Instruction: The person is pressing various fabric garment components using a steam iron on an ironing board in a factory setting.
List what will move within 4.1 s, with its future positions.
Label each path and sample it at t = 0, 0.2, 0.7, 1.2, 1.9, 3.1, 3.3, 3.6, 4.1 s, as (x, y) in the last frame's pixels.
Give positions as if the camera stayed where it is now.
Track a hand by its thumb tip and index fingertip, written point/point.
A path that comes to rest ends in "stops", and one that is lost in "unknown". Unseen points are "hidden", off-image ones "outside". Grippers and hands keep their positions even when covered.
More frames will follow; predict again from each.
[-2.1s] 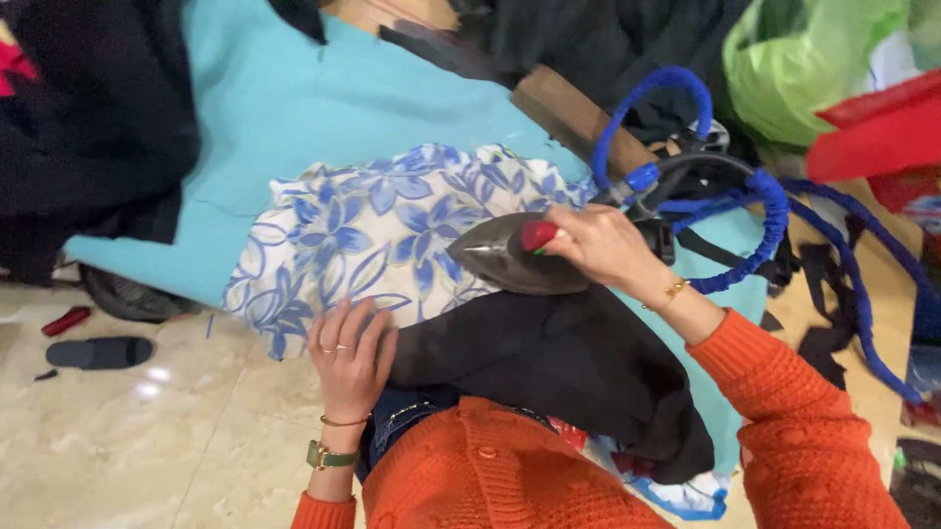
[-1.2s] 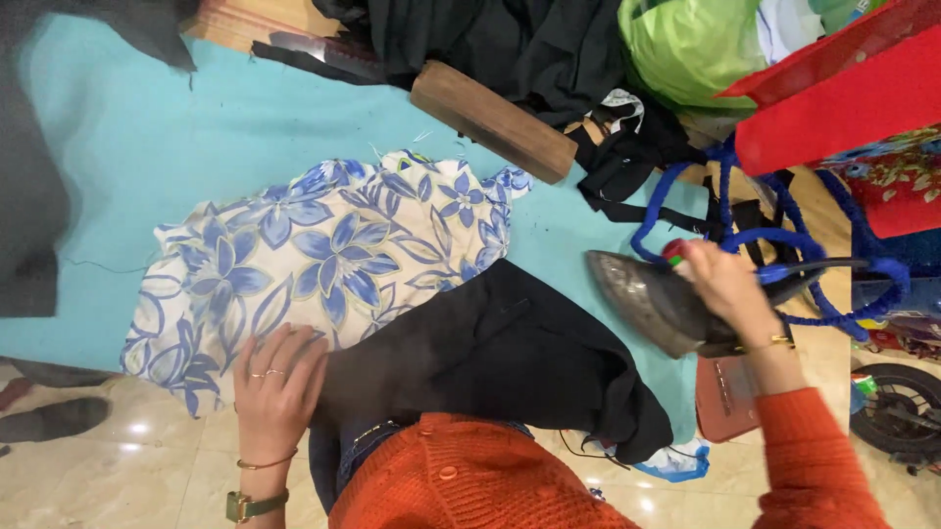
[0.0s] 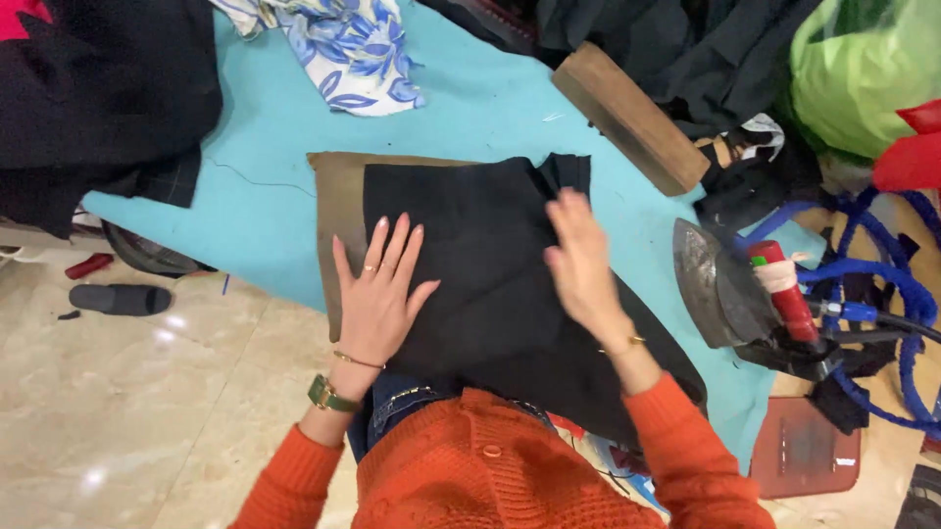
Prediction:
black garment piece: (493, 287) (493, 287) (493, 287) (493, 287) (493, 287) (493, 287) (493, 287) (493, 287) (515, 297)
left hand: (438, 281)/(420, 227) (431, 289)/(396, 230) (420, 290)/(379, 234) (463, 262)/(459, 237) (486, 233)/(478, 237) (362, 294)/(331, 258) (421, 280)/(400, 237) (472, 212)/(457, 171) (549, 164)/(539, 166)
right hand: (551, 251)/(554, 204) (496, 250)/(504, 200) (501, 250)/(516, 195) (520, 239)/(515, 211) (516, 240)/(511, 215) (546, 239)/(548, 196) (591, 234)/(596, 197) (605, 272)/(616, 242) (626, 344)/(660, 310)

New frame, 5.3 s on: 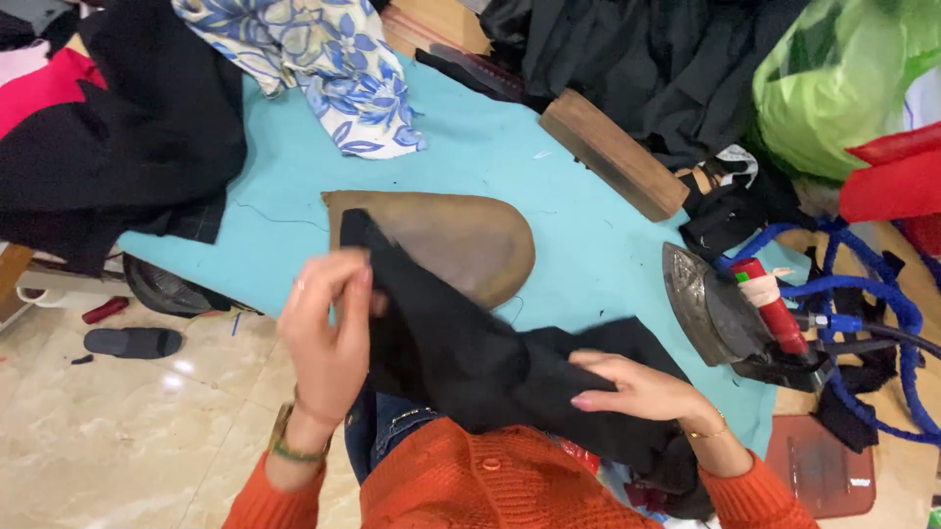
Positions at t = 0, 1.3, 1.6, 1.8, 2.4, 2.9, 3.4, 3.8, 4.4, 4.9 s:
black garment piece: (500, 360) (448, 243) (417, 206) (386, 206) (376, 201) (389, 211) (389, 219) (394, 222) (452, 244) (443, 244)
left hand: (362, 272)/(368, 262) outside unknown
right hand: (572, 394)/(586, 395) (731, 373)/(762, 339) (605, 140)/(608, 120) (528, 123)/(522, 87) (537, 294)/(550, 265) (526, 285)/(532, 262) (529, 250)/(539, 237) (520, 229)/(541, 210) (615, 257)/(615, 267) (589, 337)/(617, 359)

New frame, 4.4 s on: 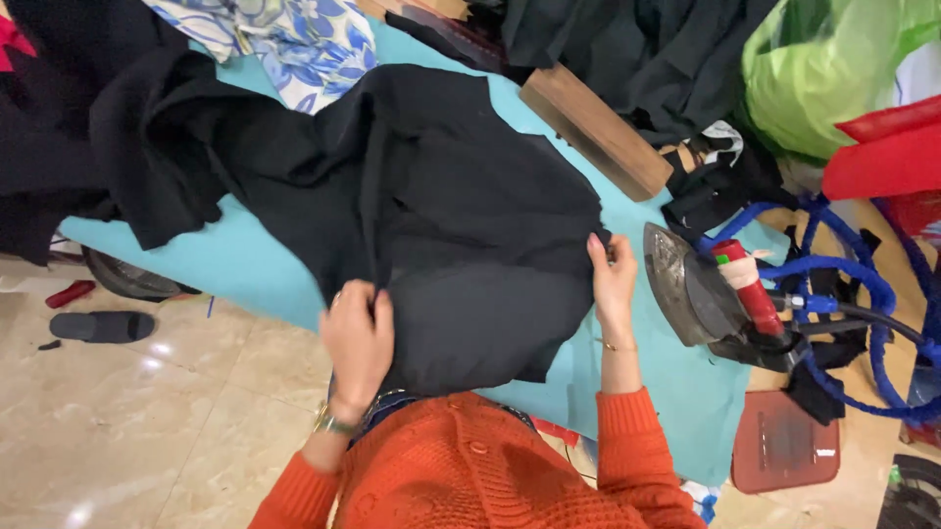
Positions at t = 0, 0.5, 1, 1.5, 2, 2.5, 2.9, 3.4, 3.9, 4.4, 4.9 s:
left hand: (380, 294)/(376, 303) (468, 364)/(457, 319) (474, 317)/(474, 298) (386, 260)/(358, 228) (546, 343)/(540, 296) (550, 330)/(536, 279) (557, 337)/(540, 283) (566, 335)/(539, 278) (583, 336)/(572, 282) stops
right hand: (596, 240)/(595, 250) (567, 323)/(594, 345) (623, 289)/(624, 277) (586, 220)/(589, 228) (551, 289)/(553, 270) (567, 300)/(570, 289) (595, 298)/(598, 283) (595, 308)/(597, 283) (619, 273)/(596, 252) (590, 319)/(583, 263) (709, 268)/(740, 243)

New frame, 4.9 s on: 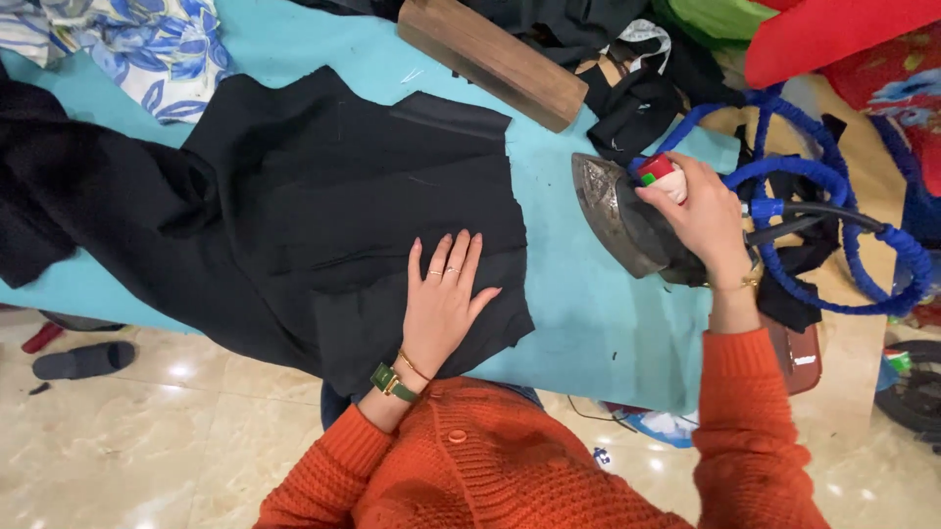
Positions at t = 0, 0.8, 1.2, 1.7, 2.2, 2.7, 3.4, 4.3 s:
steam iron with red handle: (647, 217) (590, 277) (534, 267) (510, 262) (598, 286) (537, 287) (388, 273) (575, 296)
left hand: (502, 289)/(479, 238) (494, 289)/(459, 240) (448, 292)/(400, 246) (414, 290)/(372, 243) (406, 288)/(370, 244) (402, 291)/(358, 246) (319, 284)/(292, 255) (298, 288)/(272, 256)
right hand: (637, 193)/(669, 157) (601, 263)/(614, 229) (539, 268)/(547, 235) (513, 258)/(527, 225) (611, 277)/(627, 250) (549, 278)/(559, 236) (392, 270)/(392, 227) (587, 282)/(604, 249)

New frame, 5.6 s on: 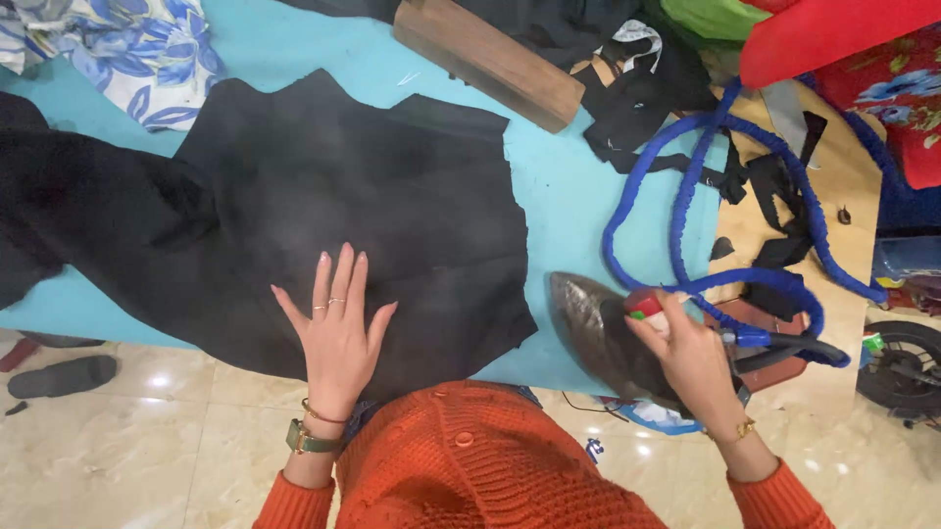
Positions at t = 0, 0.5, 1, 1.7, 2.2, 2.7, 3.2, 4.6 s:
steam iron with red handle: (625, 338) (664, 277) stops
black garment piece: (321, 228) (321, 228) (329, 234) (366, 240) (388, 255) (380, 247) (380, 247) (348, 265)
left hand: (396, 300)/(367, 256) (409, 369)/(415, 329) (402, 353)/(403, 345) (498, 333)/(497, 302) (402, 375)/(353, 322) (456, 334)/(445, 284) (395, 289)/(364, 245) (254, 239)/(246, 218)
right hand: (629, 326)/(648, 300) (670, 254)/(703, 229) (461, 193)/(464, 182) (568, 211)/(573, 186) (462, 360)/(441, 334) (487, 316)/(482, 285) (474, 293)/(471, 258) (481, 295)/(486, 254)

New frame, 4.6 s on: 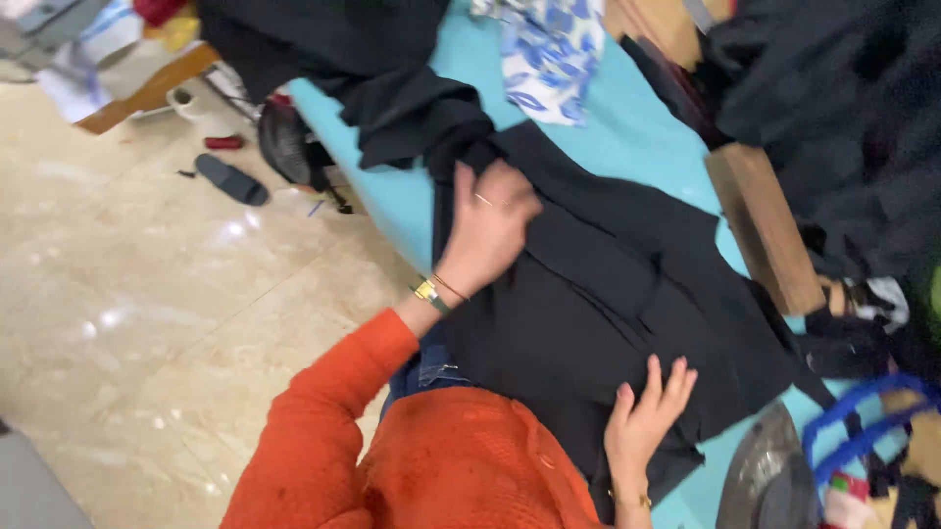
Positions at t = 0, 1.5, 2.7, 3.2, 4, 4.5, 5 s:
steam iron with red handle: (794, 482) (794, 482) (687, 417) (603, 302) (704, 450) (588, 284) (696, 433)
left hand: (517, 216)/(527, 200) (561, 311)/(563, 265) (584, 334)/(585, 277) (523, 257)/(530, 230) (518, 248)/(527, 228) (500, 239)/(508, 226) (501, 241)/(508, 227)
right hand: (627, 386)/(654, 359) (624, 388)/(657, 363) (696, 437)/(739, 435) (600, 303)/(649, 301) (717, 462)/(758, 465) (581, 280)/(625, 270) (713, 448)/(755, 455)

